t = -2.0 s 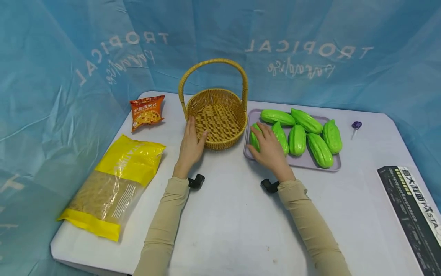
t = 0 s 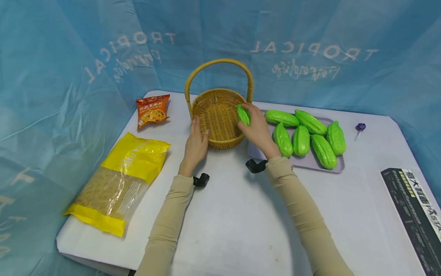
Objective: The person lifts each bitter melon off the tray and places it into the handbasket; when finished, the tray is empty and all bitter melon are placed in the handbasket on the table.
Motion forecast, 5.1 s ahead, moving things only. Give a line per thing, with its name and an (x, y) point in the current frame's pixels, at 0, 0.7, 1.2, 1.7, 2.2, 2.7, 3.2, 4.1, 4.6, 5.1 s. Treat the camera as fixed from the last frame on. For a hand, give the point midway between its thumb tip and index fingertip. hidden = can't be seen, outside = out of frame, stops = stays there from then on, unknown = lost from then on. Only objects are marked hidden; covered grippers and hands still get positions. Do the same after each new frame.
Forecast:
green bitter melon: (243, 116) (226, 111) (216, 130) stops
green bitter melon: (283, 140) (283, 140) (283, 140) (283, 140) (283, 140) (283, 140) (283, 140) (273, 137) (274, 135) (270, 125)
right hand: (236, 112) (218, 109) (214, 109) (217, 112) (235, 115) (269, 119) (278, 129) (263, 134) (265, 131) (261, 122)

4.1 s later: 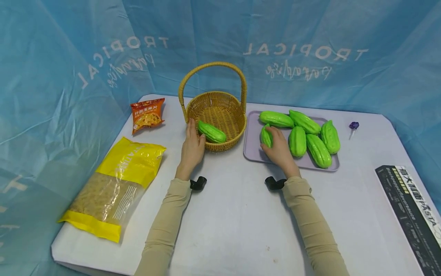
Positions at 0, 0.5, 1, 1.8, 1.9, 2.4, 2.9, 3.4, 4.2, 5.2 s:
green bitter melon: (267, 138) (268, 136) (263, 126) (239, 113) (236, 110) (218, 107) (214, 110) (207, 116) stops
right hand: (258, 135) (260, 132) (256, 123) (231, 109) (228, 105) (211, 98) (209, 100) (208, 98) (214, 108) (265, 115)

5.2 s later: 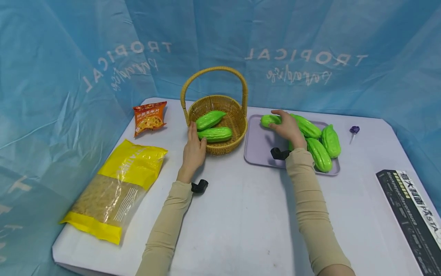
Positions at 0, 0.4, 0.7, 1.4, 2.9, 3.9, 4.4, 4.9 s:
green bitter melon: (275, 122) (274, 121) (267, 125) (269, 118) (229, 114) (230, 119) stops
right hand: (265, 118) (262, 121) (257, 124) (259, 118) (220, 109) (238, 112) (274, 123) (282, 134)

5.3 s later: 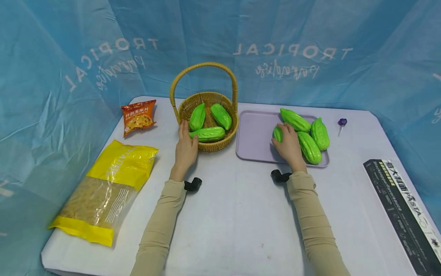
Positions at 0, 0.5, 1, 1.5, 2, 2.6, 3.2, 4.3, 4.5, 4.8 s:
green bitter melon: (279, 135) (269, 125) (249, 117) (219, 113) (213, 111) (208, 115) stops
green bitter melon: (310, 148) (310, 148) (310, 148) (310, 148) (310, 148) (310, 148) (310, 148) (307, 145) (303, 143) (301, 143)
right hand: (270, 132) (260, 122) (239, 114) (212, 112) (206, 110) (210, 115) (240, 111) (292, 132) (290, 135) (288, 137)

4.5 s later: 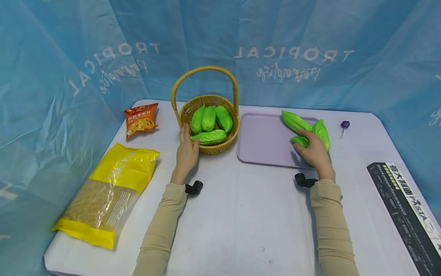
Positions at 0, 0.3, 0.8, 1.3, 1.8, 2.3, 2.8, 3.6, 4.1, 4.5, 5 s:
green bitter melon: (305, 146) (302, 145) (297, 145) (292, 143) (272, 131) (258, 126) (238, 120) (226, 120) (220, 120) (222, 123) (223, 124)
right hand: (292, 137) (289, 139) (284, 139) (279, 130) (261, 117) (250, 111) (235, 105) (216, 106) (210, 116) (214, 115) (235, 114)

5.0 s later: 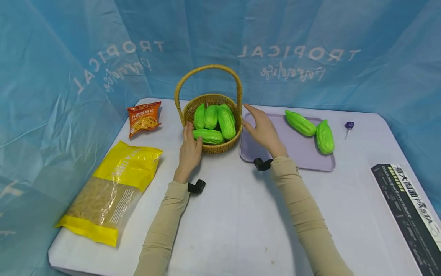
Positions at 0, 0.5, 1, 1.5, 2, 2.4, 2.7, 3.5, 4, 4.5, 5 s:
green bitter melon: (300, 123) (300, 123) (300, 123) (297, 120) (296, 121) (292, 120) (288, 109) (245, 105) (218, 101) (203, 102) (196, 104)
right hand: (238, 113) (281, 110) (293, 114) (290, 118) (291, 123) (288, 121) (283, 110) (241, 107) (211, 103) (196, 100) (188, 106)

